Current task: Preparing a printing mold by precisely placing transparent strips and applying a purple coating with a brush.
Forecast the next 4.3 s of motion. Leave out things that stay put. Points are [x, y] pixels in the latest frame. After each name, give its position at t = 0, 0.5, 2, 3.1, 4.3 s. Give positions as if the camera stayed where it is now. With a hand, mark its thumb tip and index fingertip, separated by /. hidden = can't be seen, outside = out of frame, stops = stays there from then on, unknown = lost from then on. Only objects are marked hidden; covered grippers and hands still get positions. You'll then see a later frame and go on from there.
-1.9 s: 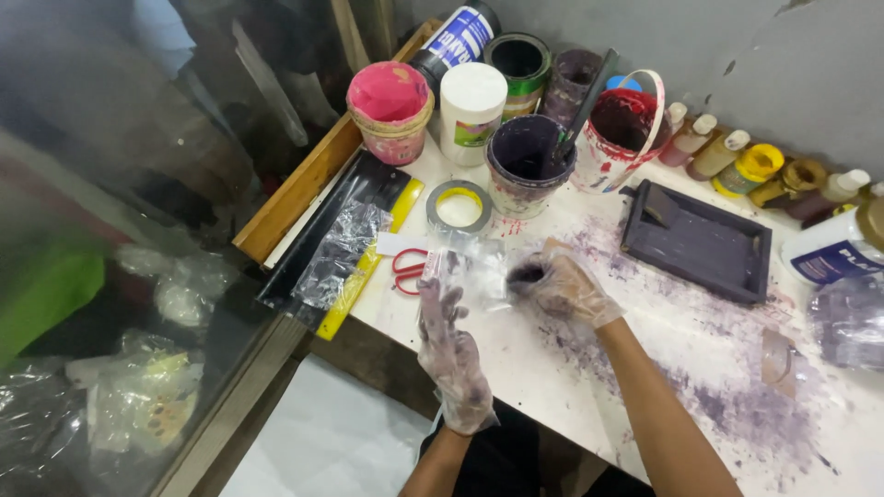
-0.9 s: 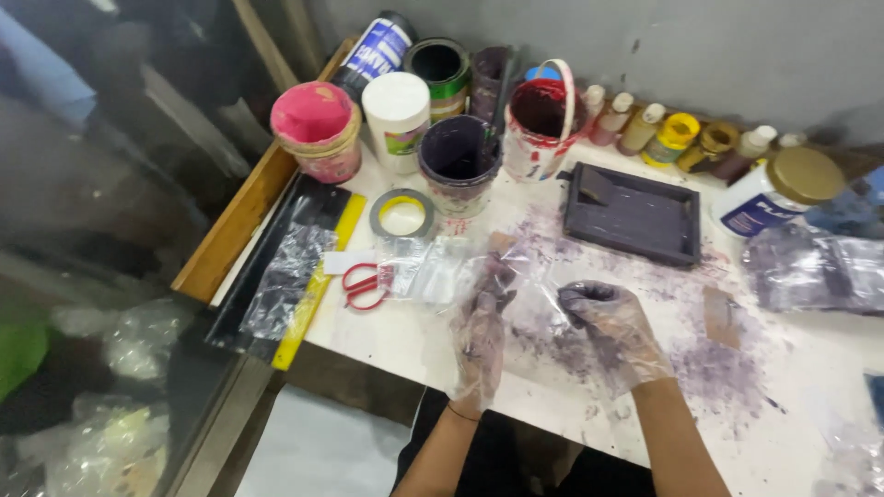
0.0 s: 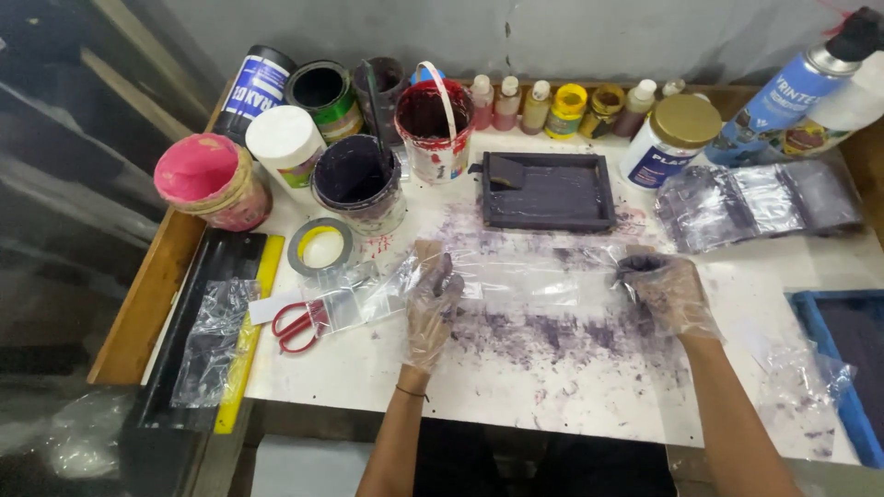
long transparent plastic strip: [470, 276] [475, 273] [478, 266] [351, 281] [351, 281]
purple-stained rectangular printing frame: [547, 192] [547, 192] [547, 192] [527, 214] [476, 265]
left hand: [468, 280]/[453, 251] [418, 285]/[387, 259] [531, 292]/[527, 260] [436, 283]/[433, 261] [327, 199]/[318, 202]
right hand: [614, 270]/[621, 263] [615, 266]/[622, 259] [550, 292]/[547, 275] [584, 255]/[560, 248] [486, 341]/[475, 318]

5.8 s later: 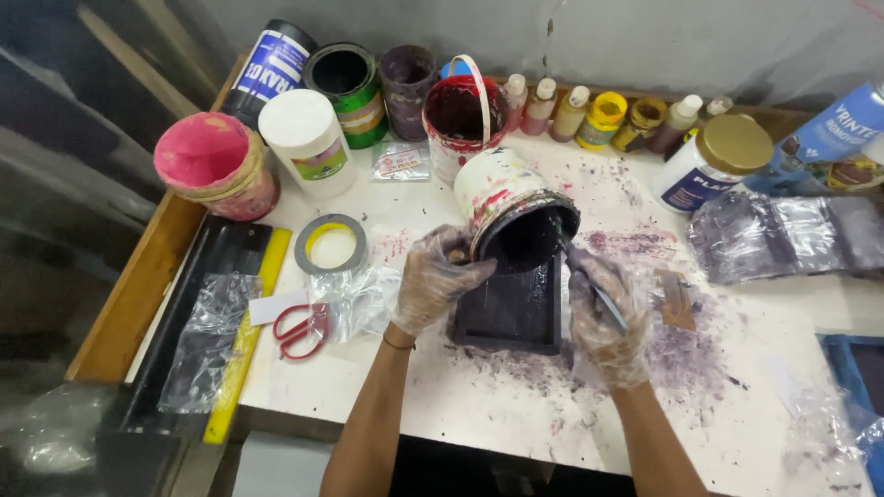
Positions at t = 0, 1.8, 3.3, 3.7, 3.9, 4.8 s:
long dark paint spatula: [583, 273] [554, 331] [609, 285] [611, 288] [612, 287] [595, 296]
right hand: [584, 275]/[583, 261] [558, 352]/[561, 326] [626, 323]/[632, 298] [647, 318]/[655, 291] [651, 314]/[659, 285] [680, 301]/[681, 272]

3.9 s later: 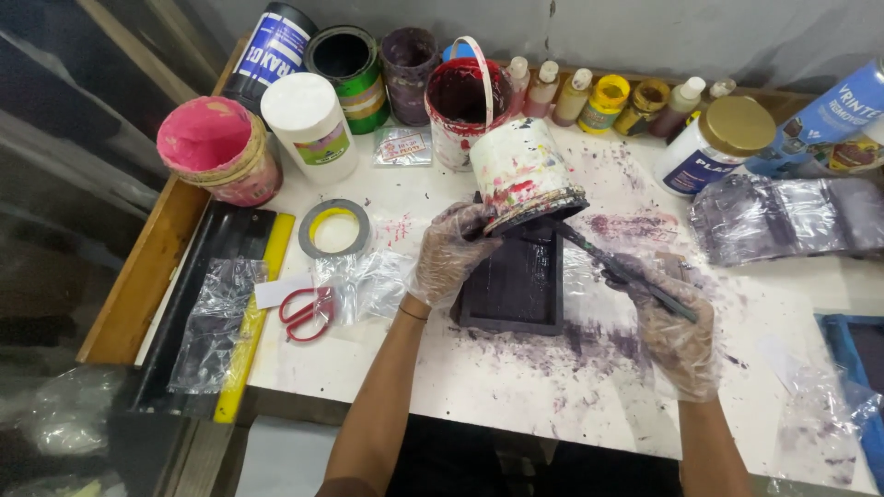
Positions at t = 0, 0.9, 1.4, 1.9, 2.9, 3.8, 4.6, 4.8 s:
white bucket of dark purple ink: [525, 177] [527, 177] [529, 180] [524, 172] [522, 169] [510, 184] [459, 192] [418, 169]
long dark paint spatula: [612, 264] [596, 273] [593, 273] [622, 261] [614, 268] [624, 249] [526, 166] [429, 108]
left hand: [511, 237]/[497, 205] [509, 237]/[497, 210] [510, 239]/[497, 213] [507, 234]/[492, 204] [511, 229]/[493, 200] [498, 214]/[486, 213] [452, 203]/[448, 212] [406, 196]/[391, 203]
right hand: [651, 289]/[658, 261] [679, 276]/[680, 247] [673, 277]/[669, 249] [652, 279]/[642, 263] [649, 286]/[636, 268] [666, 274]/[649, 250] [546, 189]/[569, 140] [557, 202]/[557, 177]

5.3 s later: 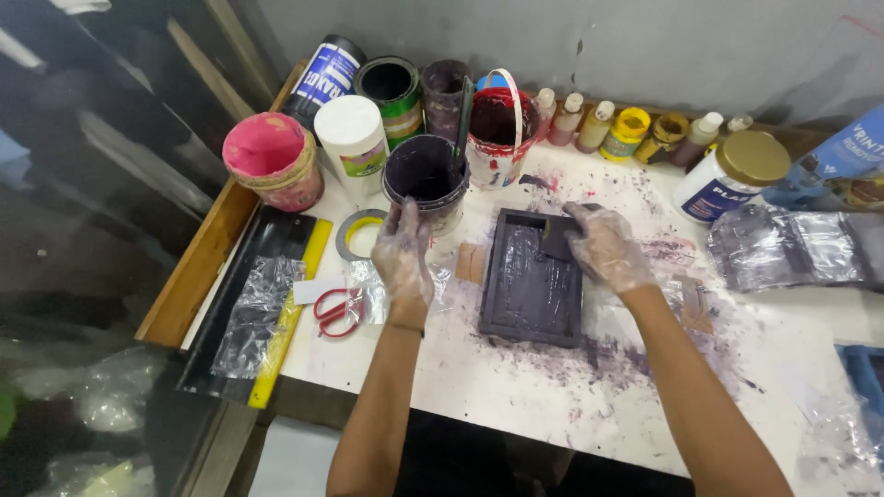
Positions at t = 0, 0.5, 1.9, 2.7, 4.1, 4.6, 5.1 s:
small square squeegee: [558, 237] [560, 234] [532, 319] [536, 262] [578, 236] stops
left hand: [412, 199]/[398, 201] [547, 313]/[518, 260] [538, 339]/[507, 268] [535, 345]/[508, 271] [510, 305]/[498, 267] [513, 268]/[485, 257] [504, 276]/[485, 281]
right hand: [567, 241]/[557, 218] [565, 255]/[562, 223] [546, 339]/[532, 318] [552, 265]/[537, 251] [599, 292]/[595, 273] [630, 313]/[632, 281] [626, 326]/[630, 291]

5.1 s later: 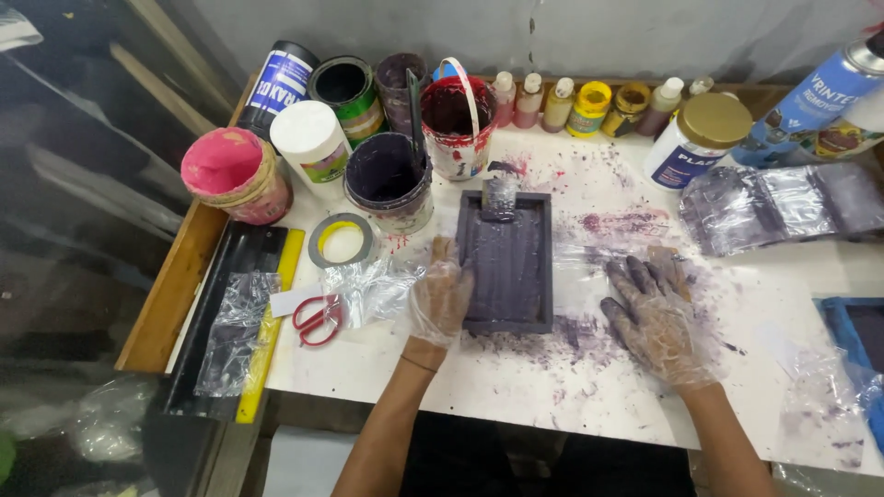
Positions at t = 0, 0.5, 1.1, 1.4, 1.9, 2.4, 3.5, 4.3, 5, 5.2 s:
purple-stained rectangular printing frame: [504, 261] [446, 302] [559, 276] stops
small square squeegee: [499, 199] [499, 199] [499, 199] [499, 199] [499, 199] [499, 199] [555, 271] [552, 236] [618, 205] [618, 205]
left hand: [478, 267]/[460, 274] [409, 319]/[393, 299] [525, 285]/[514, 294] [525, 286]/[510, 298] [545, 320]/[541, 289] [536, 355]/[552, 331] [535, 346]/[552, 324] [544, 350]/[555, 330] [495, 293]/[495, 263] [495, 296]/[492, 264]
right hand: [604, 303]/[606, 268] [611, 306]/[609, 267] [613, 306]/[614, 272] [616, 306]/[614, 271] [618, 309]/[612, 275] [608, 250]/[595, 238] [574, 276]/[553, 263] [557, 227]/[553, 226] [588, 302]/[609, 295] [589, 304]/[605, 304]

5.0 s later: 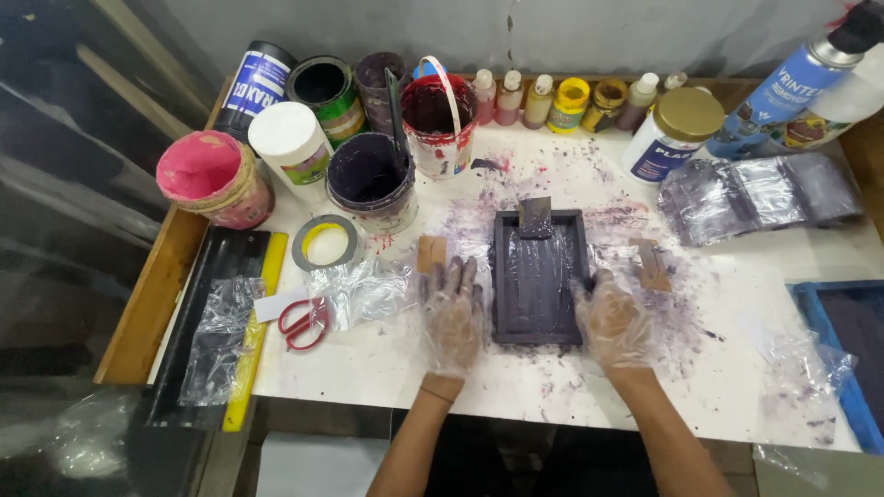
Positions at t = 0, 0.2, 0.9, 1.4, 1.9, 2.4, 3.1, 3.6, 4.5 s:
purple-stained rectangular printing frame: [540, 276] [542, 272] [620, 264] [584, 271] stops
small square squeegee: [535, 217] [535, 217] [535, 217] [535, 217] [535, 217] [535, 217] [582, 237] [585, 320] [571, 217]
left hand: [480, 288]/[479, 259] [480, 291]/[476, 260] [466, 289]/[464, 263] [467, 302]/[459, 267] [439, 287]/[429, 258] [541, 308]/[543, 274] [576, 354]/[575, 345] [574, 347]/[581, 344] [472, 274]/[471, 266]
right hand: [571, 294]/[592, 286] [573, 296]/[589, 296] [653, 276]/[678, 272] [618, 283]/[635, 282] [622, 290]/[638, 277] [589, 220]/[585, 195] [590, 233]/[587, 240] [625, 317]/[580, 301] [620, 248]/[628, 217]

